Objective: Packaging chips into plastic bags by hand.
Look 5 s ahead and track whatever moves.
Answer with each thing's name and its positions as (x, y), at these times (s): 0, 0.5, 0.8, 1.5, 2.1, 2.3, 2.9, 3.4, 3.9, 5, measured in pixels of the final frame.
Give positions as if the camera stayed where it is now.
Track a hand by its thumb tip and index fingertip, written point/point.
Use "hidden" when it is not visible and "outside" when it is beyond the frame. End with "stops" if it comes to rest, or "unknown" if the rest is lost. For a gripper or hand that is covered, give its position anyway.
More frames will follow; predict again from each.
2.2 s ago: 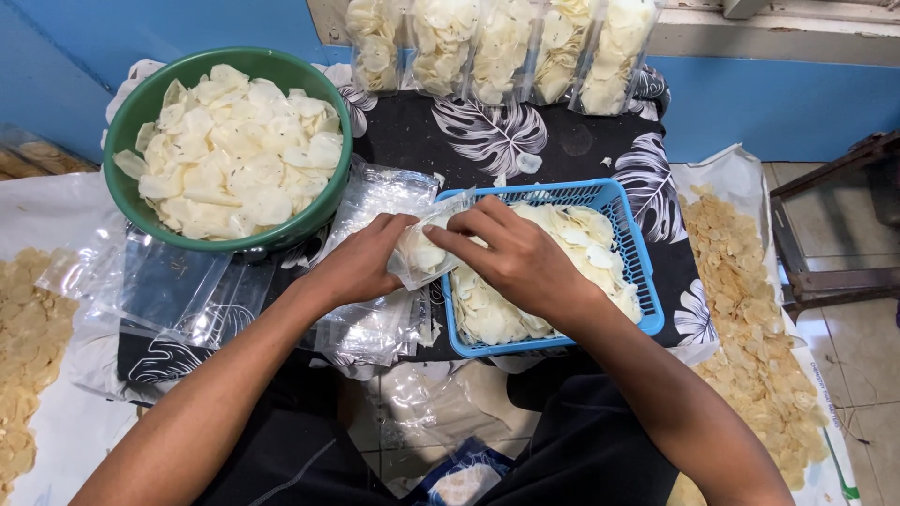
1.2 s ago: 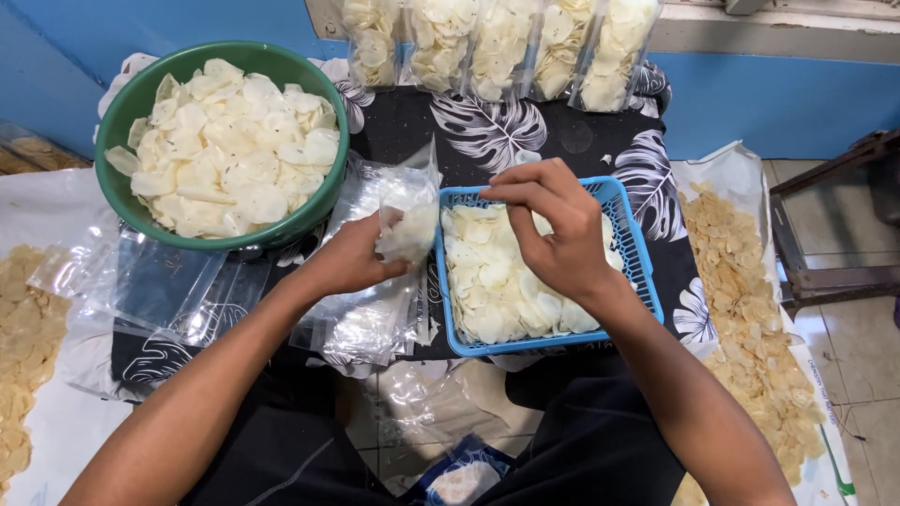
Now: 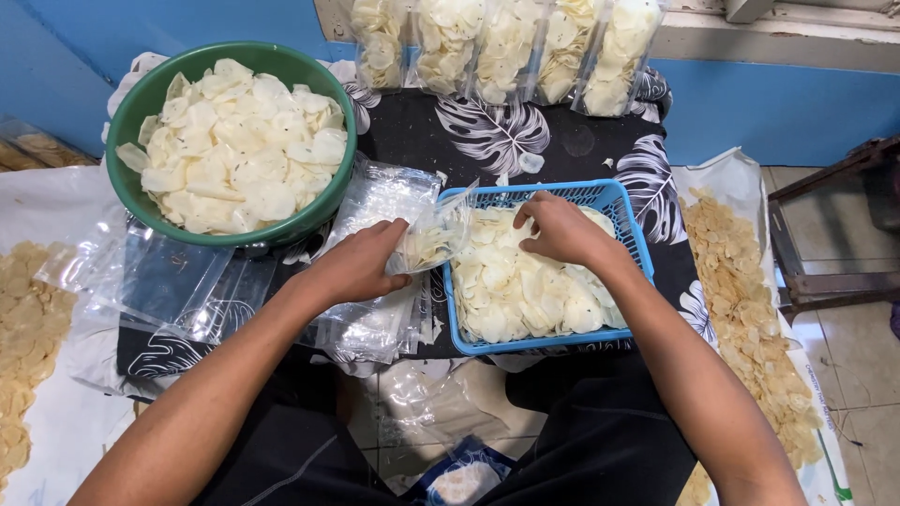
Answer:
right hand: (527, 244)/(523, 230) (526, 232)/(519, 225) (517, 245)/(518, 245) (477, 215)/(475, 217) (478, 214)/(465, 193) (476, 213)/(470, 211) (492, 210)/(477, 205) (478, 219)/(473, 215) (476, 216)/(468, 214) (520, 256)/(522, 229)

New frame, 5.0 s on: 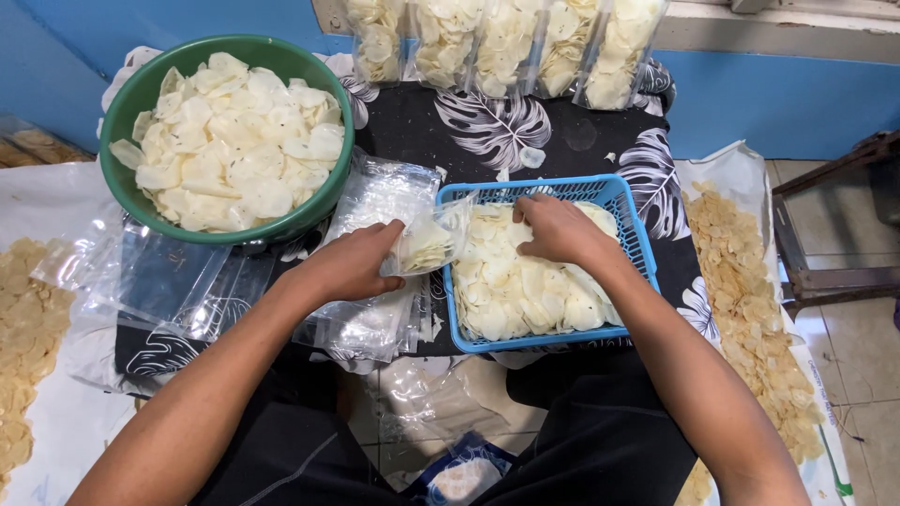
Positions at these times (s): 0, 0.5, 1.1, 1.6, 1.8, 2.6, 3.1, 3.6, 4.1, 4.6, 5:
clear plastic bag partly filled with chips: (430, 240) (430, 245) (434, 241) (426, 251) (423, 251) (428, 248) (416, 213) (425, 229) (428, 235) (390, 198) (360, 174)
left hand: (395, 283)/(396, 243) (419, 291)/(409, 237) (415, 285)/(417, 232) (420, 287)/(425, 235) (414, 287)/(423, 236) (413, 287)/(418, 237) (406, 261)/(408, 215) (418, 291)/(403, 239) (428, 288)/(418, 175) (414, 250)/(372, 146) (389, 215)/(324, 131)
right hand: (521, 252)/(523, 225) (535, 219)/(536, 214) (489, 215)/(486, 207) (445, 230)/(455, 235) (440, 241)/(444, 242) (445, 242)/(447, 241) (516, 180)/(500, 172) (471, 269)/(472, 166) (457, 273)/(444, 177) (522, 219)/(510, 179) (515, 223)/(507, 188)

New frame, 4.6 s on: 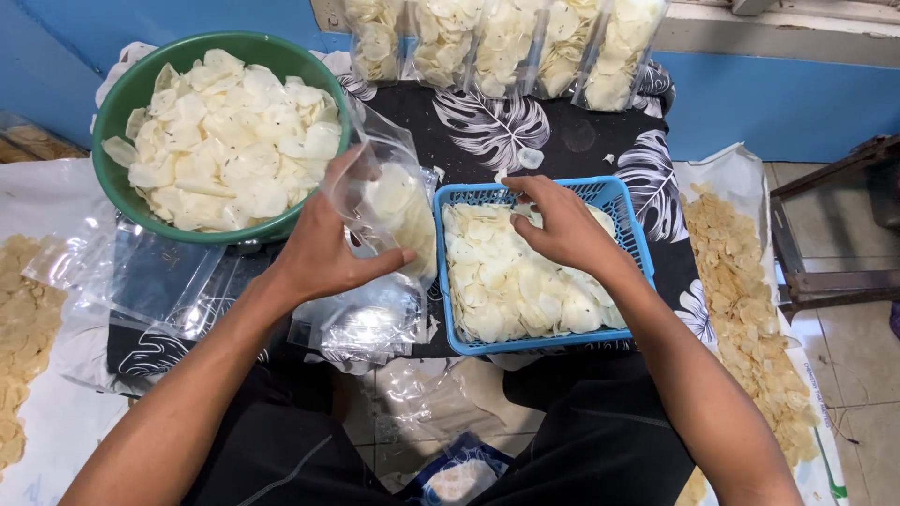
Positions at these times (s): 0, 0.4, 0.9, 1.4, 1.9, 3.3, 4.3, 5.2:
clear plastic bag partly filled with chips: (385, 200) (355, 175) (407, 236) (413, 225) (420, 222) (437, 243) stops
left hand: (409, 252)/(367, 147) (384, 216)/(318, 131) (408, 278)/(396, 195) (416, 270)/(403, 202) (422, 272)/(405, 205) (426, 286)/(425, 203) (423, 287)/(421, 207) (419, 286)/(419, 208)
right hand: (519, 221)/(508, 181) (512, 225)/(505, 189) (526, 229)/(520, 209) (535, 277)/(527, 270) (535, 238)/(522, 236) (457, 248)/(453, 236) (507, 182)/(501, 195) (508, 243)/(502, 236)

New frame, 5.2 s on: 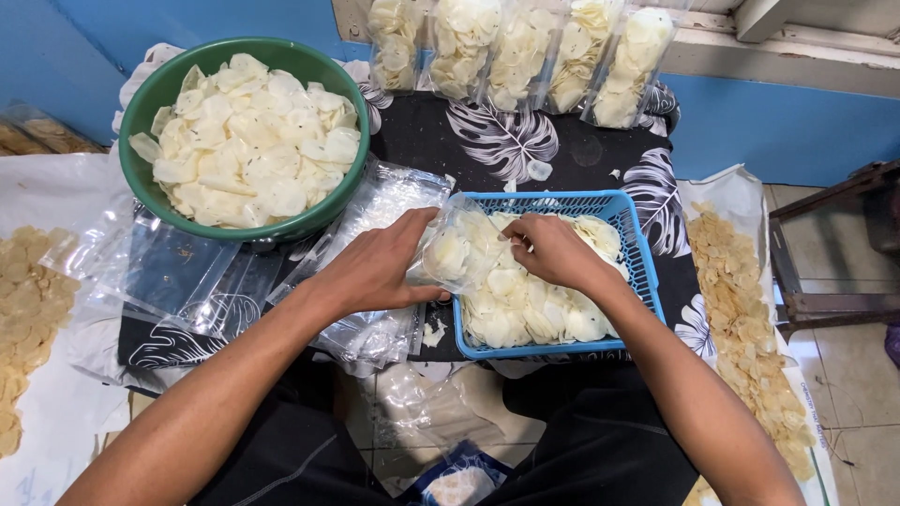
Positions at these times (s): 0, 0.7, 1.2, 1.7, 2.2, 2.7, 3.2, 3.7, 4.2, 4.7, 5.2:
thin pale chip: hidden hidden (516, 203) (482, 235) (457, 250) hidden hidden hidden hidden hidden hidden
thin pale chip: hidden hidden hidden hidden hidden hidden hidden (522, 205) (464, 247) (457, 251) hidden
right hand: (519, 250)/(512, 243) (481, 265)/(482, 250) (540, 214)/(544, 201) (495, 234)/(483, 219) (491, 242)/(478, 240) (525, 247)/(508, 231) (507, 237)/(501, 231) (535, 194)/(532, 183) (484, 249)/(472, 249) (487, 243)/(472, 238) (530, 230)/(524, 218)

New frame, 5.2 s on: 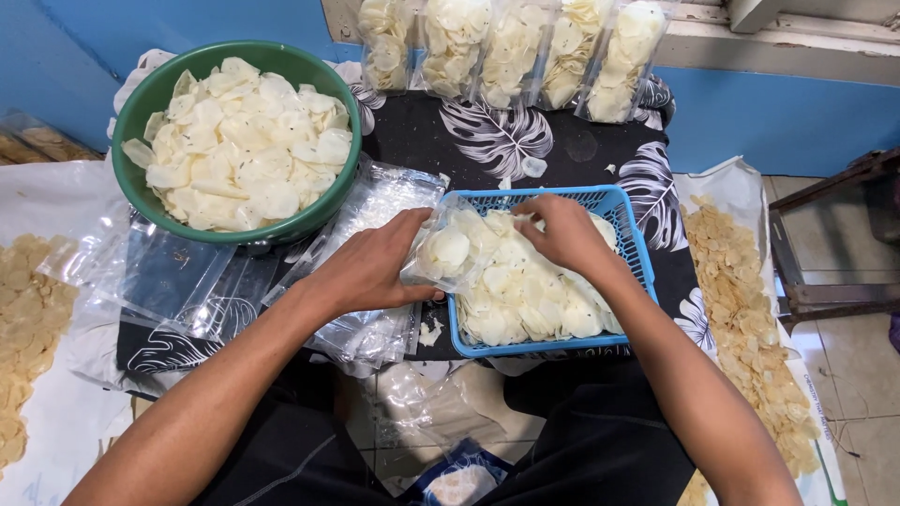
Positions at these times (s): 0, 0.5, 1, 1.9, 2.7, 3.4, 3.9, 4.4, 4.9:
right hand: (524, 227)/(518, 215) (498, 221)/(494, 215) (491, 234)/(485, 216) (529, 187)/(519, 178) (513, 239)/(506, 231) (459, 246)/(446, 235) (523, 222)/(515, 210) (528, 258)/(532, 258) (523, 237)/(510, 235)

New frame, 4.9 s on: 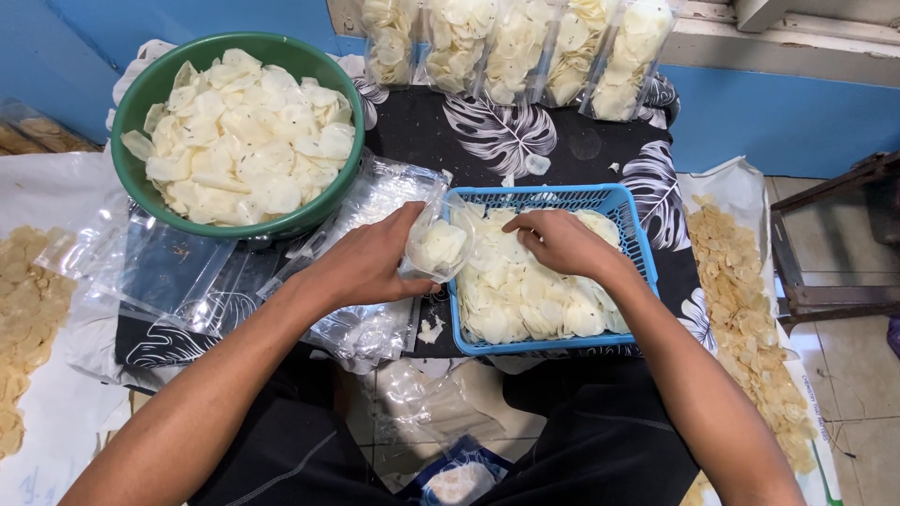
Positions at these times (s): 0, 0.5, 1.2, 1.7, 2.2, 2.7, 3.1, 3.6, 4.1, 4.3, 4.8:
right hand: (526, 235)/(513, 233) (498, 249)/(496, 249) (481, 229)/(483, 213) (489, 205)/(493, 200) (488, 277)/(489, 253) (512, 207)/(509, 189) (489, 216)/(483, 203) (501, 262)/(497, 246) (485, 257)/(491, 248) (505, 226)/(499, 218) (480, 226)/(472, 212)

